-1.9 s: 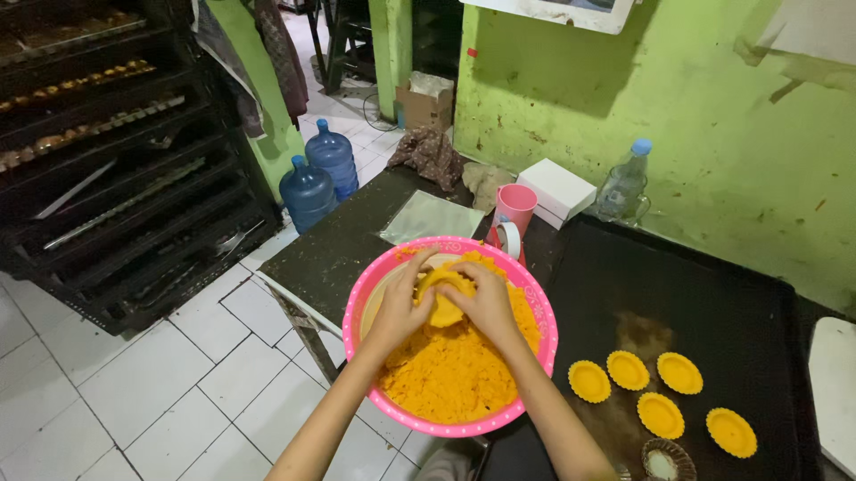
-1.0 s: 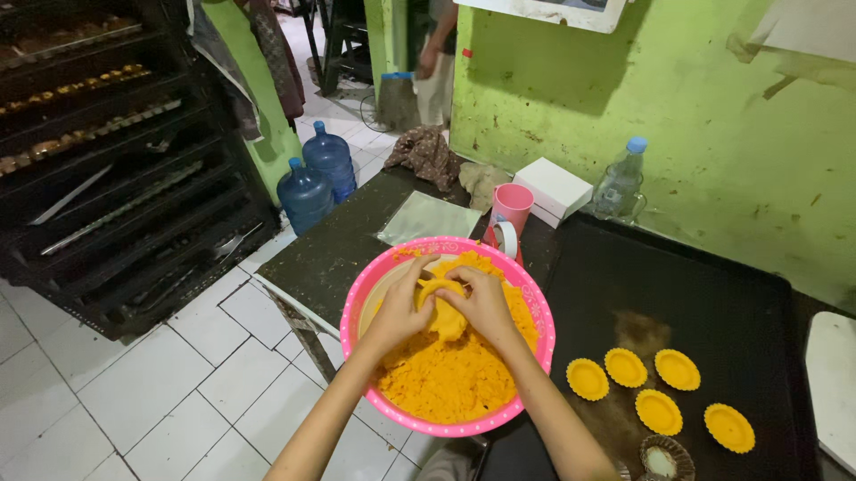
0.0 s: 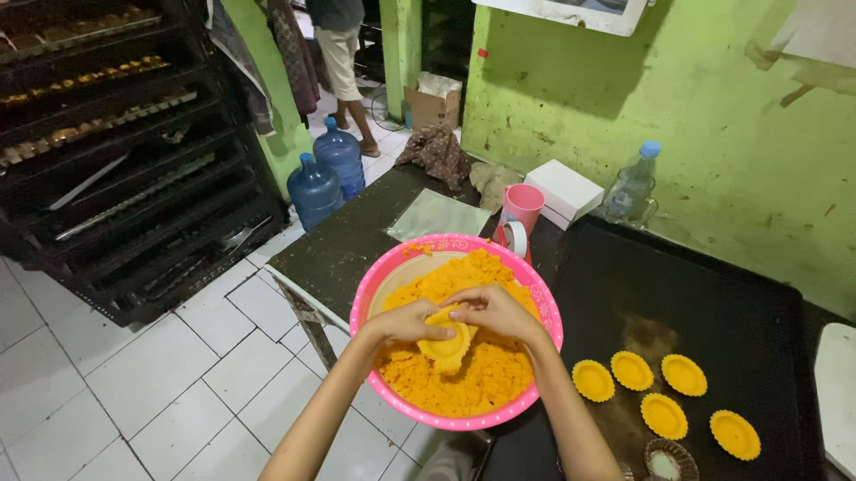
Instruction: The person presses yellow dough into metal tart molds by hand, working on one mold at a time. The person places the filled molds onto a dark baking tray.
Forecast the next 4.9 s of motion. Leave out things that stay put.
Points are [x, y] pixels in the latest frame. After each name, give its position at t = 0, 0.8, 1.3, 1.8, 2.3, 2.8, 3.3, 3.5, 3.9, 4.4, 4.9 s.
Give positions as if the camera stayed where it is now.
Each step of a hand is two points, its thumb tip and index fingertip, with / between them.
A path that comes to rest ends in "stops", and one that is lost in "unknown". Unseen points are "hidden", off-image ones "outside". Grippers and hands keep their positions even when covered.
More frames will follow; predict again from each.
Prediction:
fluted tart mold lined with yellow dough: [447, 335] [441, 301] [450, 312] [443, 305] [444, 303] [442, 301] [440, 299] [439, 299] [444, 302] stops
left hand: [449, 333]/[451, 331] [433, 266]/[447, 283] [449, 277]/[465, 285] [438, 273]/[455, 284] [429, 269]/[435, 277] [437, 275]/[454, 278] [436, 266]/[441, 276] [435, 267]/[437, 280] [443, 270]/[454, 281] [454, 287]/[462, 270] [459, 296]/[463, 272]
right hand: [445, 314]/[440, 300] [441, 307]/[445, 272] [474, 269]/[467, 282] [452, 297]/[452, 284] [441, 309]/[455, 282] [458, 291]/[456, 283] [453, 286]/[451, 271] [441, 298]/[443, 275] [472, 270]/[462, 281] [476, 273]/[467, 268] [470, 277]/[465, 280]

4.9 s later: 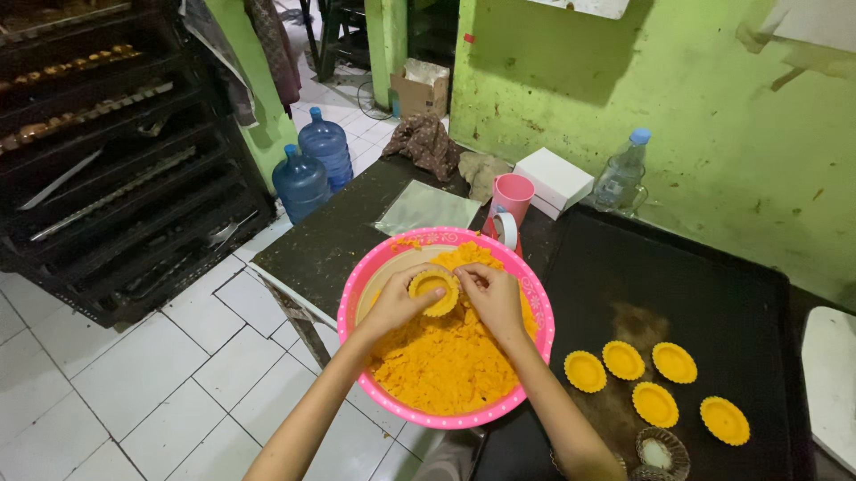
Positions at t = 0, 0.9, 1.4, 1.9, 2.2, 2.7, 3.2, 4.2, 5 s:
left hand: [448, 292]/[451, 267] [442, 289]/[449, 269] [443, 294]/[447, 270] [435, 277]/[446, 268] [440, 298]/[444, 267] [438, 284]/[444, 266] stops
right hand: [459, 272]/[455, 274] [460, 270]/[454, 275] [452, 269]/[450, 273] [452, 269]/[449, 273] [445, 283]/[450, 275] [446, 280]/[452, 276] [440, 284]/[449, 273] [449, 278]/[455, 277] [449, 284]/[454, 276]

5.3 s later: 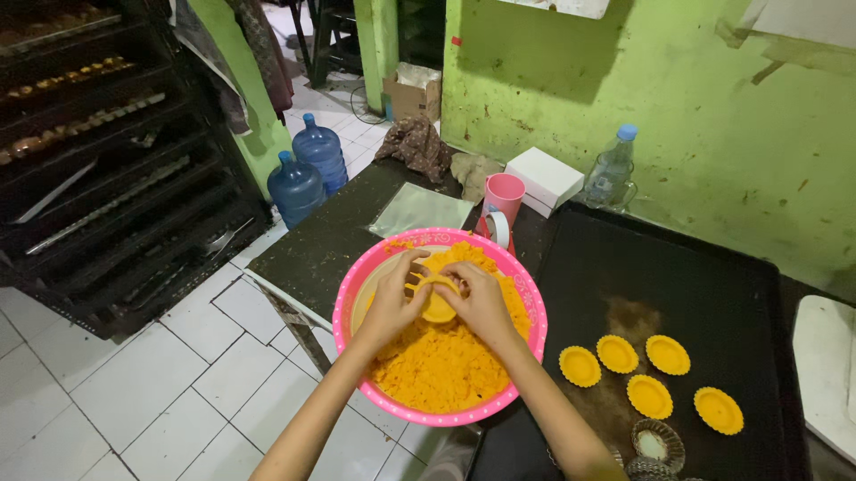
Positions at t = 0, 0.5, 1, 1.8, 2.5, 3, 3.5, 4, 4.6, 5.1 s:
fluted tart mold lined with yellow dough: [437, 298] [440, 298] [439, 298] [440, 301] [440, 301] [440, 305] [423, 293] [429, 306] [433, 318] [436, 323]
left hand: [428, 287]/[429, 253] [432, 289]/[433, 255] [430, 287]/[437, 270] [428, 293]/[430, 252] [427, 294]/[431, 254] [430, 297]/[433, 255] [428, 282]/[435, 272] [439, 301]/[444, 290] [438, 317]/[443, 311] [442, 322]/[447, 316]
right hand: [435, 287]/[442, 276] [442, 282]/[448, 280] [438, 286]/[440, 274] [433, 290]/[438, 276] [439, 287]/[444, 280] [436, 292]/[437, 285] [422, 304]/[427, 266] [449, 274]/[442, 291] [435, 292]/[434, 290] [435, 288]/[433, 291]

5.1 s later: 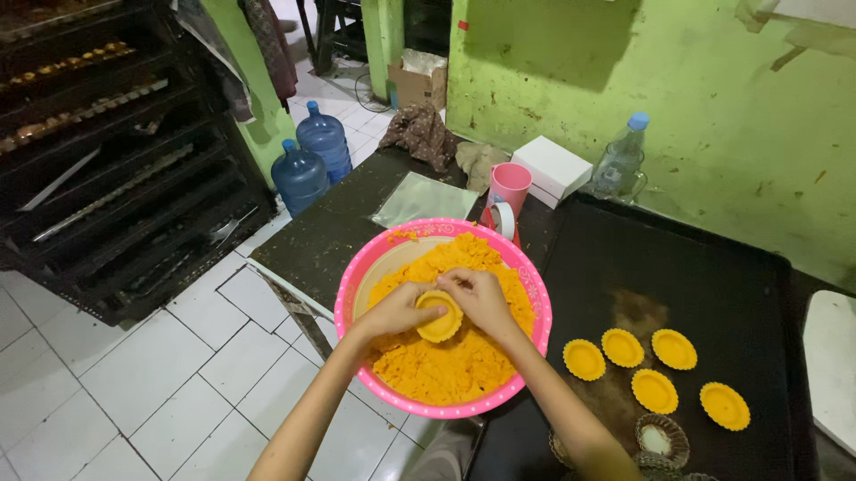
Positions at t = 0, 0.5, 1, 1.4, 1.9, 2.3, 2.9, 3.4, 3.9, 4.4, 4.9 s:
fluted tart mold lined with yellow dough: [437, 315] [427, 294] [427, 293] [420, 290] [422, 291] [423, 298] [419, 293] [426, 285] [421, 301] [429, 307] [434, 291]
left hand: [444, 314]/[449, 308] [426, 266]/[441, 277] [421, 267]/[435, 277] [414, 259]/[429, 264] [419, 261]/[438, 267] [429, 271]/[432, 274] [424, 265]/[433, 277] [425, 265]/[439, 266] [427, 271]/[429, 282] [425, 266]/[438, 283] [407, 244]/[444, 260]
right hand: [437, 279]/[435, 283] [434, 295]/[446, 269] [463, 259]/[453, 261] [428, 292]/[440, 274] [442, 279]/[440, 279] [462, 258]/[447, 282] [435, 286]/[433, 280] [464, 255]/[452, 276] [431, 301]/[433, 290] [466, 259]/[463, 287] [451, 272]/[444, 257]

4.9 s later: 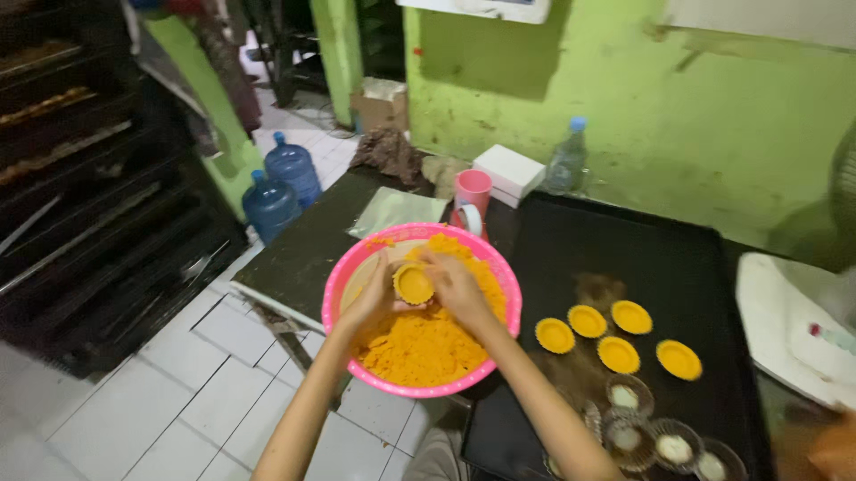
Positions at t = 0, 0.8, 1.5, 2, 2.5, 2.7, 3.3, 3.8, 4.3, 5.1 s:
fluted tart mold lined with yellow dough: [415, 283] [677, 387] [672, 397] stops
fluted metal tart mold: [627, 395] [627, 395] [554, 316] [368, 259] [350, 256] [352, 257] [364, 260] [364, 260] [364, 261] [374, 266]
left hand: [386, 246]/[421, 259] [383, 251]/[417, 261] [398, 265]/[427, 271] [329, 249]/[356, 250] [313, 251]/[337, 251] [316, 251]/[340, 251] [329, 250]/[351, 249] [335, 247]/[353, 248] [339, 246]/[354, 247] [356, 249]/[365, 248]
right hand: [428, 266]/[420, 254] [650, 390]/[658, 364] [574, 304]/[572, 304] [391, 312]/[382, 306] [349, 345]/[363, 353] [360, 354]/[373, 360] [413, 343]/[409, 330] [351, 352]/[370, 357] [349, 358]/[371, 365] [396, 378]/[398, 371]

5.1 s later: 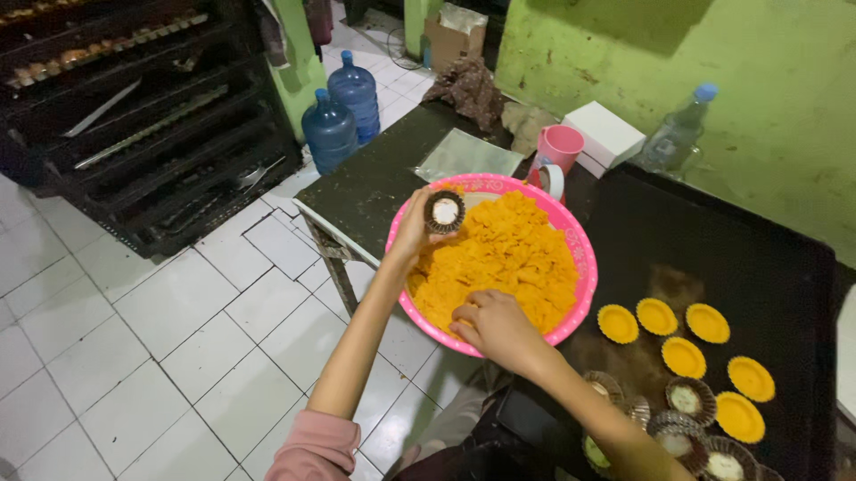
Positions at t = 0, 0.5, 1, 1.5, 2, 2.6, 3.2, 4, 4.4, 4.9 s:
fluted metal tart mold: [444, 211] [447, 221] [458, 236] [448, 213] [449, 215] [459, 220] [466, 226] [466, 217] [466, 222] [470, 229]
lump of yellow dough: hidden [514, 305] [483, 257] [453, 212] [448, 212] [459, 218] [466, 225] [466, 216] [466, 221] [470, 228]
left hand: [430, 190]/[438, 190] [444, 193]/[460, 199] [451, 195]/[470, 210] [464, 190]/[462, 190] [476, 214]/[464, 193] [441, 189]/[469, 197] [460, 218]/[464, 208] [471, 214]/[467, 197] [473, 225]/[467, 194] [465, 219]/[468, 209]
right hand: [452, 329]/[454, 321] [512, 289]/[496, 289] [487, 180]/[482, 212] [473, 207]/[465, 181] [492, 223]/[479, 194] [444, 223]/[450, 212] [470, 216]/[468, 206] [474, 207]/[477, 211] [470, 213]/[479, 216] [472, 215]/[477, 212]

